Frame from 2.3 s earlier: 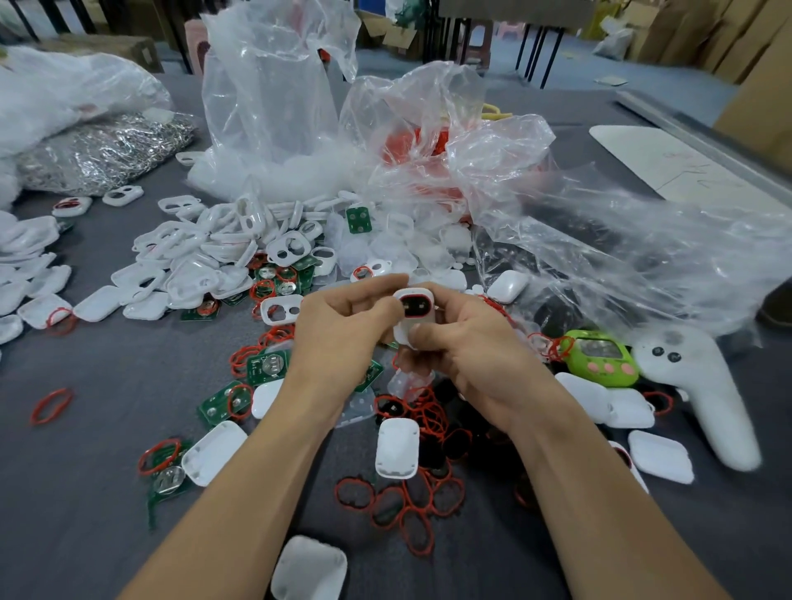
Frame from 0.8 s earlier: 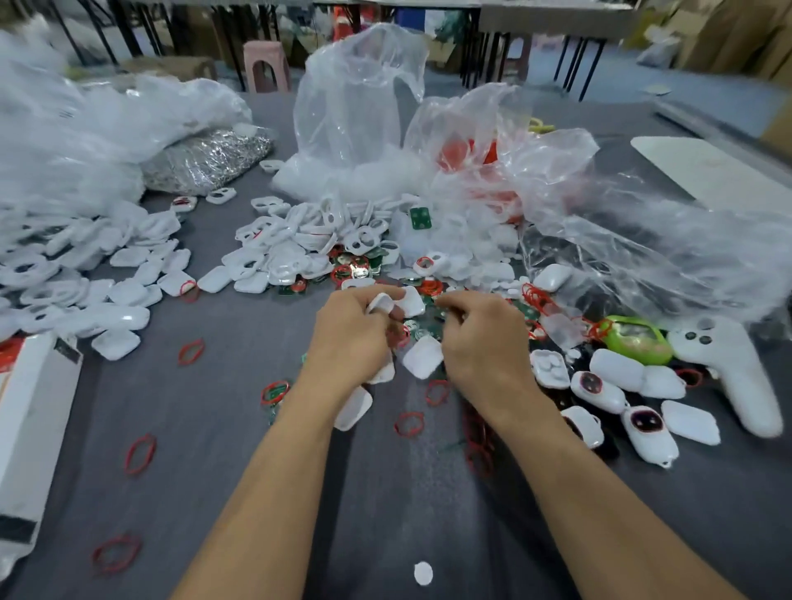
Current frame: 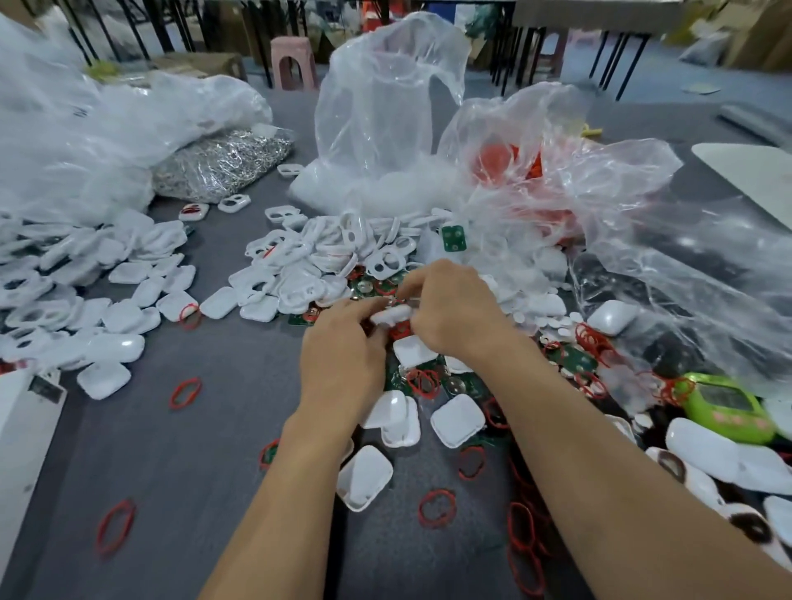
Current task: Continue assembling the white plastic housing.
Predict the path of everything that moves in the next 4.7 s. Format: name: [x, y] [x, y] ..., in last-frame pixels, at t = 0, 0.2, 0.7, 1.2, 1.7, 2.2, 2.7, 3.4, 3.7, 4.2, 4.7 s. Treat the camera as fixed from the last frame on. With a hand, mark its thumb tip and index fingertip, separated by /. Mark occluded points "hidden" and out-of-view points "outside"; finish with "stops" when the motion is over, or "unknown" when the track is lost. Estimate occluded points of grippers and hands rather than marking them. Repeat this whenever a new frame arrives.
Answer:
white front shell with cutouts: [391, 315] [401, 306] [438, 300] [382, 303] [402, 329] [443, 342] [449, 331] [465, 335] [473, 338] [480, 342] [457, 350]
red oval trim ring: hidden hidden hidden hidden [480, 316] [468, 333] [483, 313] [470, 319] [477, 333] [483, 327] hidden
left hand: [383, 323]/[393, 293] [380, 310]/[396, 275] [432, 308]/[428, 285] [388, 288]/[405, 280] [364, 276]/[420, 308] [441, 318]/[462, 331] [477, 340]/[473, 309] [461, 352]/[478, 309] [466, 358]/[487, 320] [486, 345]/[491, 317] [473, 347]/[493, 285]
right hand: [419, 310]/[404, 303] [410, 313]/[395, 319] [455, 329]/[430, 306] [418, 316]/[411, 317] [478, 322]/[471, 320] [470, 341]/[464, 334] [483, 320]/[491, 304] [471, 324]/[471, 302] [463, 351]/[477, 299] [486, 346]/[470, 312] [463, 319]/[459, 324]

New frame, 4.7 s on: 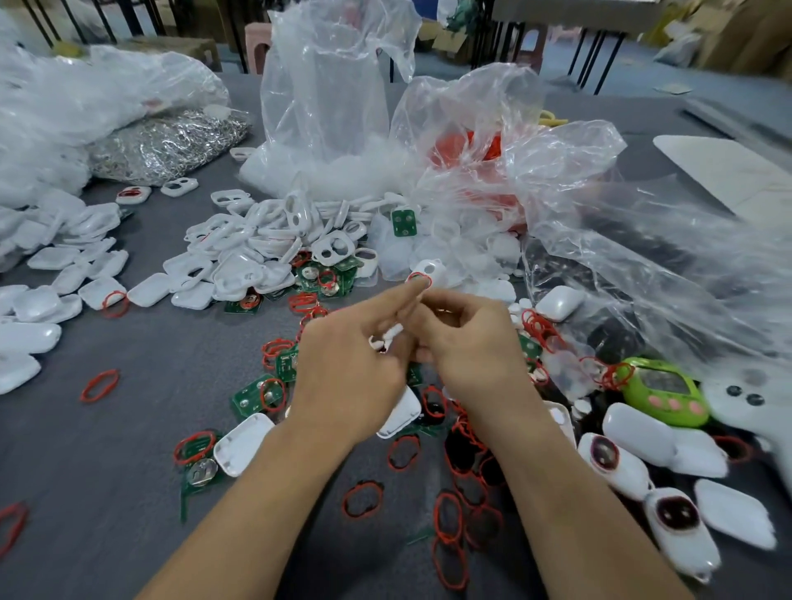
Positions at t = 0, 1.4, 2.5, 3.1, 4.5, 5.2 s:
white front shell with cutouts: [390, 335] [380, 311] [386, 321] [410, 331] [410, 327] [416, 333]
red oval trim ring: hidden [380, 301] [388, 311] [411, 319] hidden hidden
black oval lens: hidden hidden hidden [444, 335] [453, 289] [433, 321]
left hand: [408, 332]/[425, 267] [383, 325]/[383, 287] [387, 337]/[398, 298] [406, 344]/[423, 311] [400, 321]/[412, 300] [416, 321]/[433, 308]
right hand: [398, 304]/[392, 309] [545, 358]/[522, 332] [482, 431]/[482, 397] [455, 338]/[450, 332] [451, 301]/[457, 300] [441, 326]/[438, 326]

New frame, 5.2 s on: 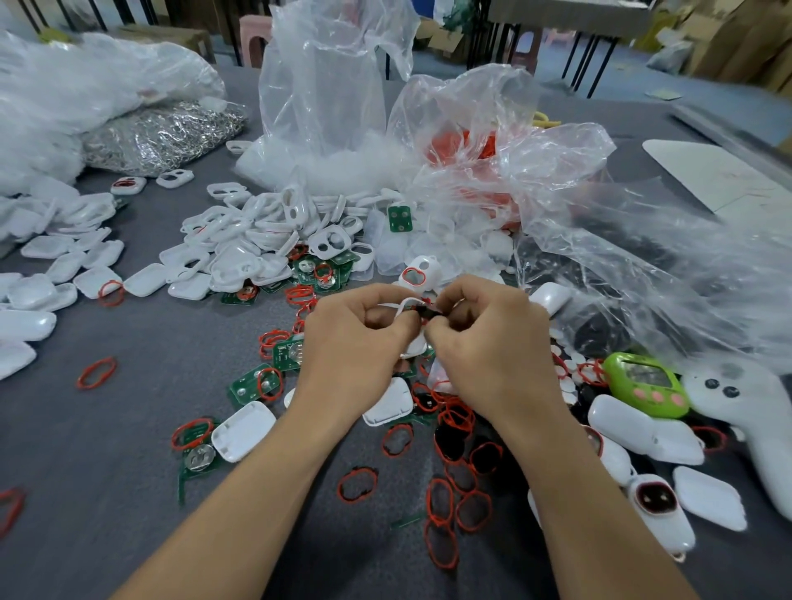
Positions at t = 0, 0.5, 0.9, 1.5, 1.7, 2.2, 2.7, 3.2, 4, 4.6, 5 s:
black oval lens: [427, 313] [430, 321] [442, 303] [418, 307] [417, 305] [411, 313] [419, 314] [421, 312] [411, 312] [415, 312] [406, 312]
left hand: [411, 313]/[428, 300] [410, 307]/[413, 297] [412, 323]/[409, 311] [420, 328]/[421, 315] [415, 318]/[420, 310] [401, 331]/[413, 319] [410, 323]/[431, 309] [410, 327]/[429, 311] [411, 305]/[403, 307] [407, 309]/[423, 296] [406, 337]/[440, 317]
right hand: [435, 318]/[432, 318] [436, 315]/[432, 323] [450, 301]/[446, 296] [428, 291]/[432, 302] [425, 295]/[436, 305] [418, 299]/[427, 318] [427, 303]/[413, 304] [430, 305]/[415, 297] [420, 311]/[415, 305] [415, 306]/[420, 314] [419, 302]/[414, 307]

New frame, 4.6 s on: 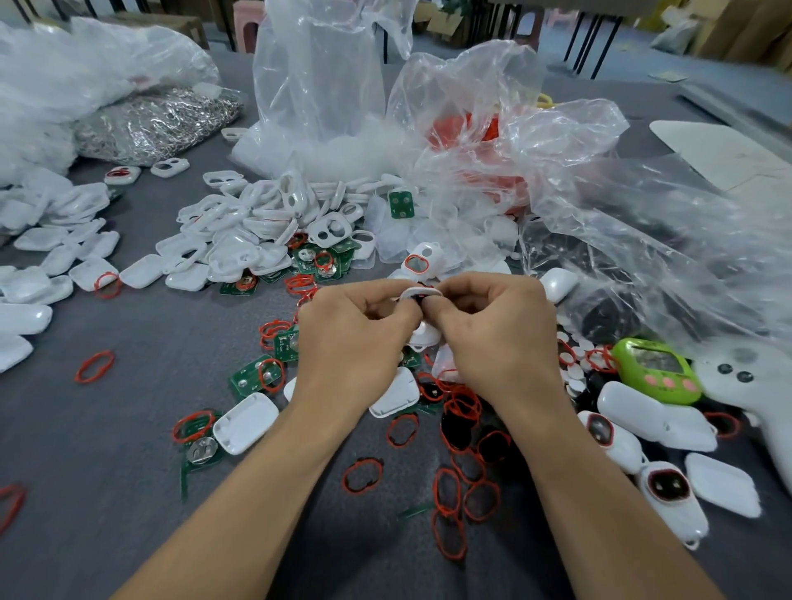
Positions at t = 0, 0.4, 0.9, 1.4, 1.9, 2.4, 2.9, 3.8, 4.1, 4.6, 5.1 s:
white front shell with cutouts: [421, 314] [412, 316] [331, 279] [312, 281] [340, 288] [345, 291] [352, 291] [366, 290] [371, 301] [392, 327] [395, 326]
black oval lens: [420, 299] [410, 300] hidden hidden hidden hidden [352, 279] [358, 279] [370, 293] [389, 316] [392, 314]
small white round button: hidden hidden hidden hidden hidden hidden hidden [410, 305] [393, 303] [394, 338] [397, 336]
left hand: [411, 296]/[428, 283] [410, 326]/[446, 305] [343, 276]/[356, 266] [322, 278]/[325, 254] [351, 287]/[360, 265] [359, 291]/[368, 271] [362, 292]/[377, 272] [371, 291]/[374, 263] [378, 292]/[386, 271] [382, 266]/[414, 301] [384, 268]/[415, 296]
right hand: [420, 294]/[425, 302] [423, 289]/[419, 294] [437, 352]/[418, 353] [448, 312]/[438, 316] [448, 301]/[434, 299] [446, 291]/[436, 291] [421, 289]/[410, 290] [408, 311]/[413, 311] [392, 306]/[391, 297] [402, 337]/[391, 331] [409, 335]/[398, 328]

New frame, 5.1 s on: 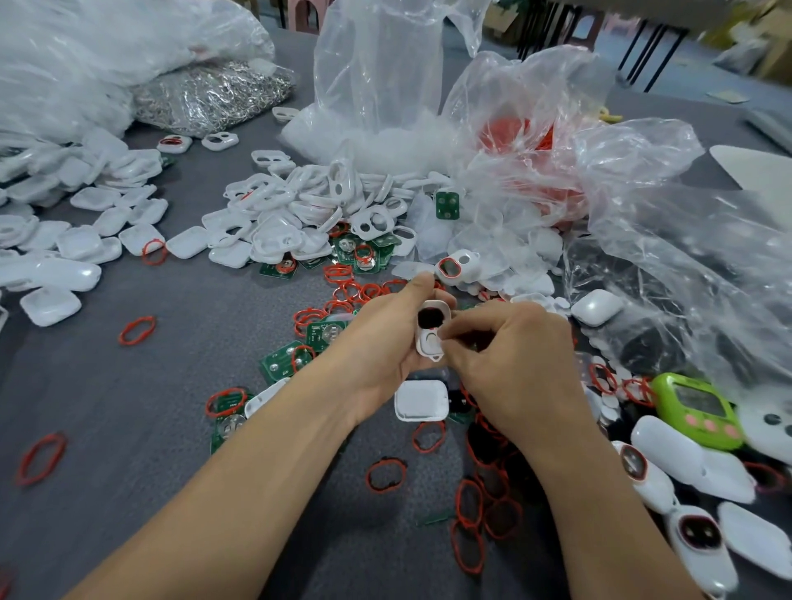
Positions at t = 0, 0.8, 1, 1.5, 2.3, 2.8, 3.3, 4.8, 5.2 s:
white front shell with cutouts: [432, 330] [428, 330] [430, 331] [426, 334] [433, 340] [440, 339] [482, 328] [471, 323] [469, 328]
black oval lens: [431, 318] [426, 319] [424, 320] [424, 322] [431, 328] [443, 326] [490, 320] [477, 314] [473, 317]
small white round button: [433, 340] [432, 338] [465, 312] [449, 330] [432, 352] hidden hidden hidden hidden
left hand: [428, 270]/[457, 303] [434, 281]/[453, 306] [433, 274]/[453, 302] [426, 262]/[455, 305] [428, 268]/[468, 308] [430, 368]/[477, 314] [457, 333]/[476, 326] [463, 329]/[481, 320] [458, 338]/[482, 317]
right hand: [445, 342]/[435, 333] [437, 341]/[433, 341] [472, 312]/[472, 314] [452, 330]/[445, 319] [435, 348]/[437, 328] [439, 336]/[430, 305] [470, 336]/[475, 312] [487, 298]/[478, 304] [472, 305]/[474, 306]

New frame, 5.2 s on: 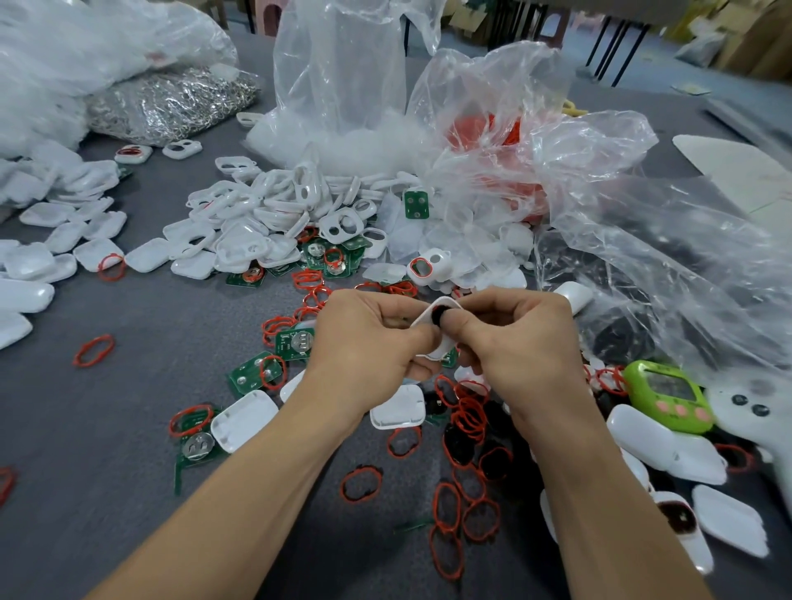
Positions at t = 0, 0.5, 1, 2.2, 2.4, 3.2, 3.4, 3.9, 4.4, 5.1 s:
white front shell with cutouts: [438, 327] [442, 322] [436, 326] [393, 281] [386, 281] [250, 226] [260, 228] [245, 224] [233, 223] [257, 228]
black oval lens: [442, 315] [446, 313] [440, 318] [393, 269] [381, 268] [247, 216] [257, 218] [242, 216] [232, 214] [255, 220]
small white round button: hidden hidden hidden [395, 297] [388, 295] [253, 236] [261, 238] [246, 234] [235, 233] [260, 240]
green circuit board with coin cell: [295, 343] [295, 343] [295, 343] [295, 343] [295, 343] [295, 343] [295, 343] [295, 343] [295, 343] [317, 323]
left hand: [429, 337]/[451, 315] [425, 329]/[459, 312] [422, 326]/[450, 317] [370, 259]/[416, 276] [365, 260]/[407, 274] [224, 215]/[277, 212] [233, 216]/[288, 215] [220, 212]/[276, 212] [211, 211]/[266, 210] [234, 214]/[283, 220]
right hand: [440, 303]/[442, 304] [439, 304]/[446, 304] [436, 314]/[437, 308] [384, 258]/[398, 266] [366, 256]/[381, 257] [346, 274]/[324, 279] [376, 260]/[346, 260] [359, 233]/[333, 225] [300, 341]/[297, 324] [338, 329]/[330, 297]

